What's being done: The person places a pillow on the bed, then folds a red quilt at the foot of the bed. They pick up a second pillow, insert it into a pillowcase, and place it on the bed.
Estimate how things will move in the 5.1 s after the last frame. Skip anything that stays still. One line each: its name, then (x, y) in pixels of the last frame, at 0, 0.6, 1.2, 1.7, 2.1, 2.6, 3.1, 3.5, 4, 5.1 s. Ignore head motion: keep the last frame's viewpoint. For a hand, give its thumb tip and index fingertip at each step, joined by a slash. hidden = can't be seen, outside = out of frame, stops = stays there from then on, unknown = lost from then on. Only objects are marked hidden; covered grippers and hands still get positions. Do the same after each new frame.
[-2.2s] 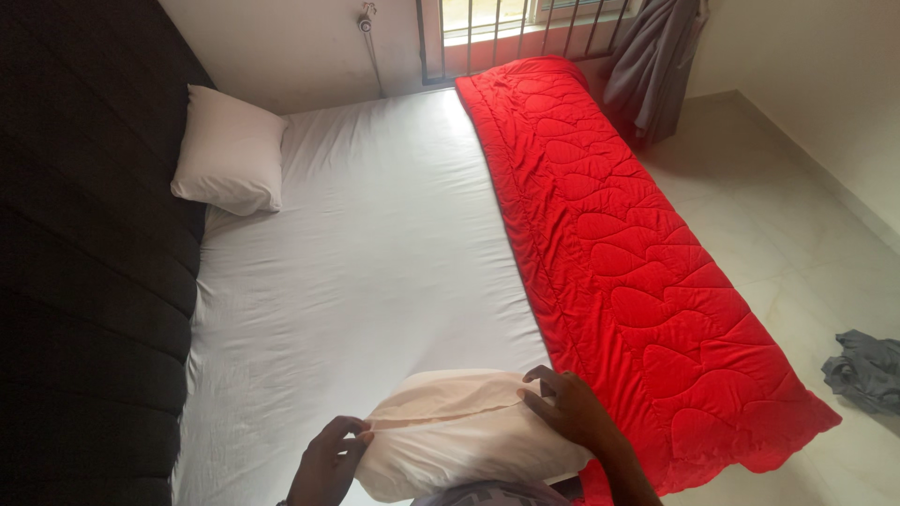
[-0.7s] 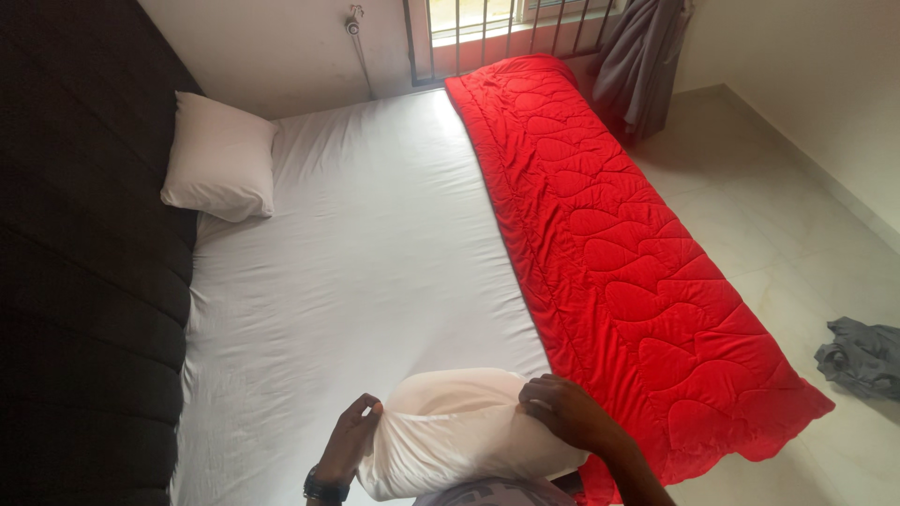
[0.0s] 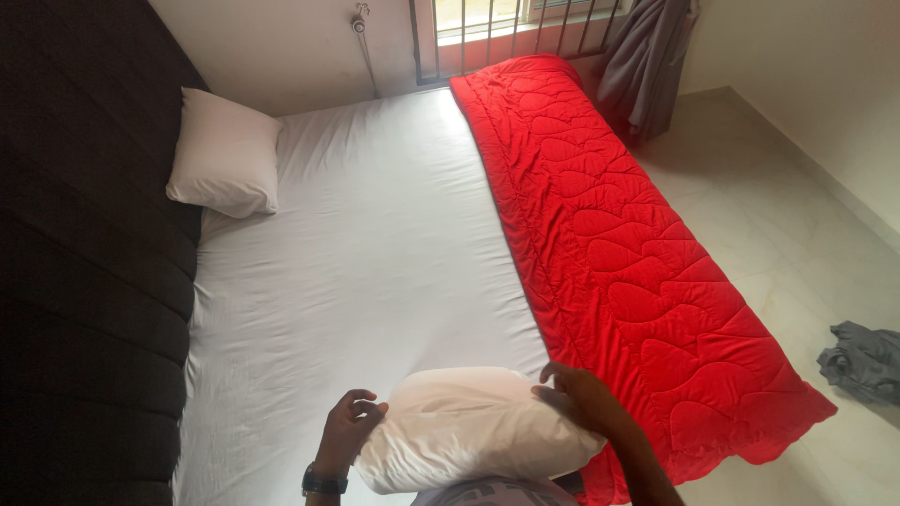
white pillow in pillowcase: (474, 429) (467, 434) (470, 386) (450, 399) (453, 409) (456, 411) (467, 412) (473, 412) (475, 398) (484, 377)
left hand: (383, 405)/(376, 400) (394, 492)/(358, 431) (380, 392)/(373, 375) (436, 383)/(417, 365) (465, 392)/(444, 377) (433, 446)/(394, 392) (372, 478)/(338, 426) (355, 453)/(352, 439) (336, 419)/(340, 405) (420, 411)/(368, 384)
right hand: (536, 391)/(545, 386) (579, 434)/(564, 394) (558, 404)/(558, 371) (529, 375)/(557, 329) (449, 403)/(453, 362) (499, 373)/(500, 355) (535, 375)/(530, 357) (579, 363)/(572, 348) (611, 358)/(598, 348) (434, 402)/(435, 367)

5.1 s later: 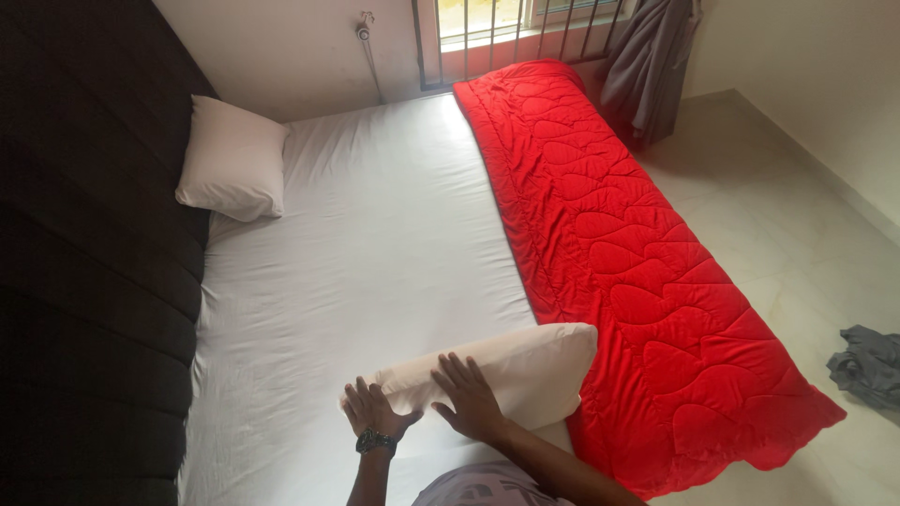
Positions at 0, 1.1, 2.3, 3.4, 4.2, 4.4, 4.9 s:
white pillow in pillowcase: (485, 381) (470, 406) (489, 416) (480, 436) (521, 422) (530, 424) (453, 384)
left hand: (421, 414)/(370, 386) (380, 411)/(354, 400) (364, 417)/(356, 425) (356, 420)/(355, 428) (397, 383)/(387, 390) (414, 382)/(399, 379) (461, 404)/(409, 335)
right hand: (435, 405)/(436, 369) (584, 355)/(587, 358) (403, 415)/(407, 395) (558, 387)/(570, 376) (410, 436)/(409, 379) (433, 412)/(422, 397) (508, 368)/(494, 344)

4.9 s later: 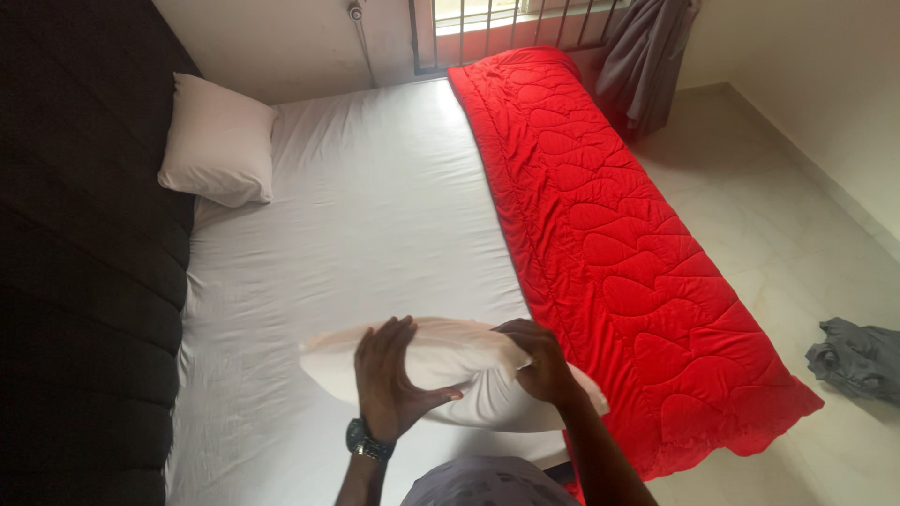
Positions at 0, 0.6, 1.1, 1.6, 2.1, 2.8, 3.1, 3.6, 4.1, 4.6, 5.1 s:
white pillow in pillowcase: (453, 375) (462, 384) (488, 372) (503, 398) (511, 404) (454, 294) (457, 326) (457, 356) (480, 360) (492, 364) (497, 365)
left hand: (460, 396)/(410, 325) (347, 402)/(338, 386) (367, 353)/(380, 338) (442, 413)/(452, 384) (440, 375)/(446, 355) (385, 305)/(364, 292) (383, 358)/(364, 334) (396, 365)/(352, 335) (422, 362)/(390, 341) (440, 356)/(434, 350) (462, 365)/(456, 346)
right hand: (508, 361)/(495, 336) (555, 370)/(555, 356) (582, 340)/(587, 328) (605, 343)/(582, 352) (589, 384)/(574, 379) (544, 285)/(550, 264) (536, 311)/(544, 295) (555, 337)/(563, 320) (506, 366)/(499, 356) (487, 361)/(482, 327) (499, 361)/(509, 349)

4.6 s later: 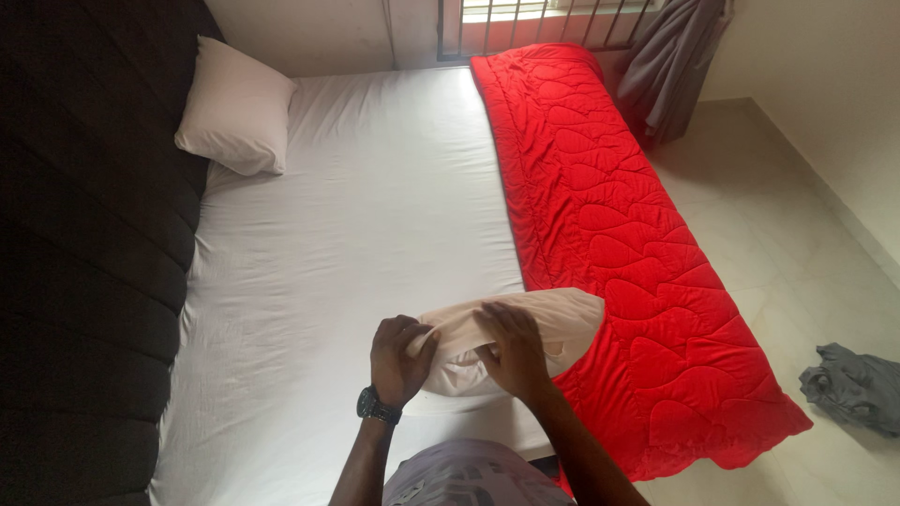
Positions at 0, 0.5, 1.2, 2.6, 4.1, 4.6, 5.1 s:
left hand: (435, 336)/(429, 329) (455, 346)/(451, 327) (449, 341)/(457, 329) (463, 336)/(460, 336) (425, 343)/(409, 325) (404, 339)/(404, 327) (420, 345)/(422, 331)
right hand: (480, 345)/(478, 311) (492, 346)/(503, 335) (451, 355)/(456, 354) (443, 338)/(436, 328) (428, 335)/(420, 326) (427, 344)/(421, 335) (420, 352)/(419, 340)

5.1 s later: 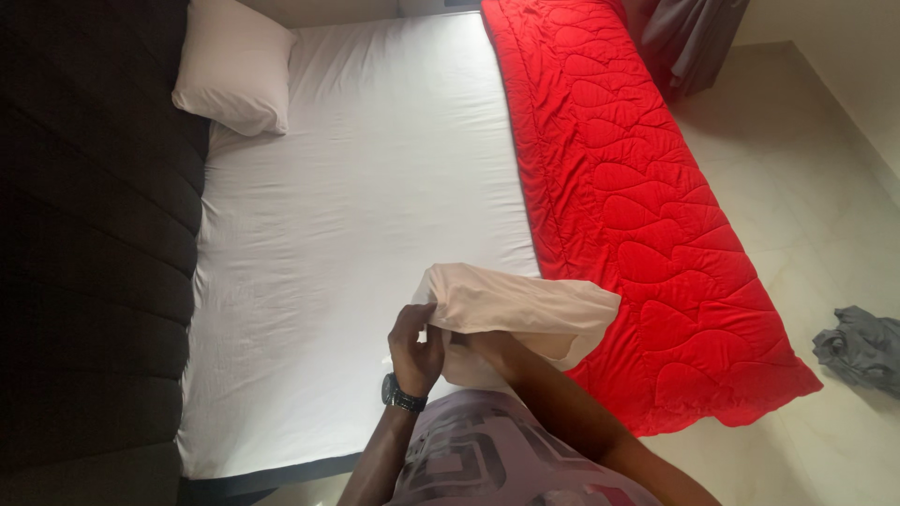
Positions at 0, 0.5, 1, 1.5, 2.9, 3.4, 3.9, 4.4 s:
white pillow in pillowcase: (509, 325) (509, 324) (507, 330) (514, 328) (524, 327) (492, 329) (474, 333) (481, 333)
left hand: (433, 319)/(436, 305) (433, 313)/(427, 298) (417, 313)/(403, 287) (418, 313)/(421, 288) (466, 323)/(440, 283) (476, 333)/(486, 307) (507, 343)/(512, 332) (507, 341)/(511, 343)
right hand: (432, 322)/(431, 309) (423, 313)/(427, 299) (437, 329)/(444, 304) (495, 347)/(511, 337) (506, 336)/(513, 317) (500, 335)/(506, 309) (482, 340)/(487, 313) (478, 347)/(473, 329)

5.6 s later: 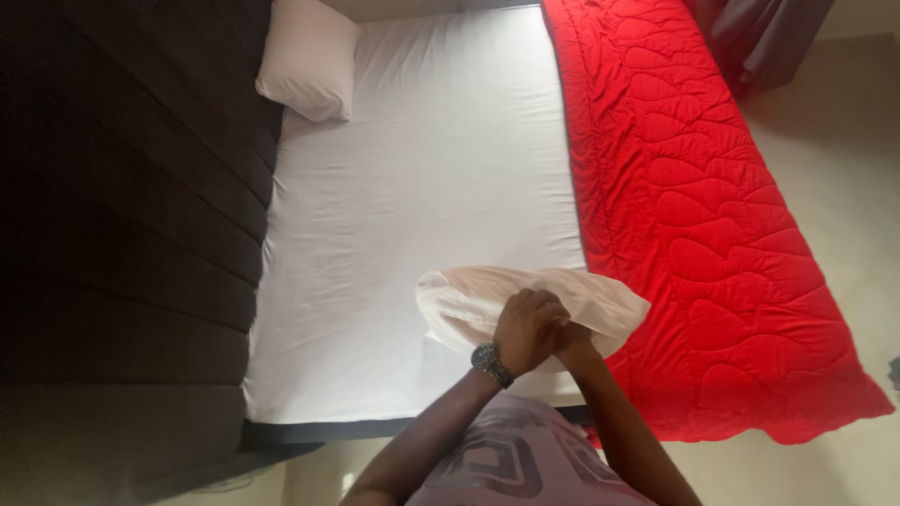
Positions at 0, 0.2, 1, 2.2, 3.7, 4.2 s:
white pillow in pillowcase: (527, 316) (526, 311) (519, 288) (504, 269) stops
left hand: (561, 323)/(563, 318) (560, 307)/(564, 300) (546, 273)/(549, 272) (562, 262)/(549, 254) (558, 254)/(549, 231) (557, 251)/(548, 234)
right hand: (535, 325)/(541, 302) (537, 314)/(547, 298) (591, 264)/(600, 248) (570, 267)/(570, 259) (605, 232)/(593, 246) (604, 236)/(594, 245)

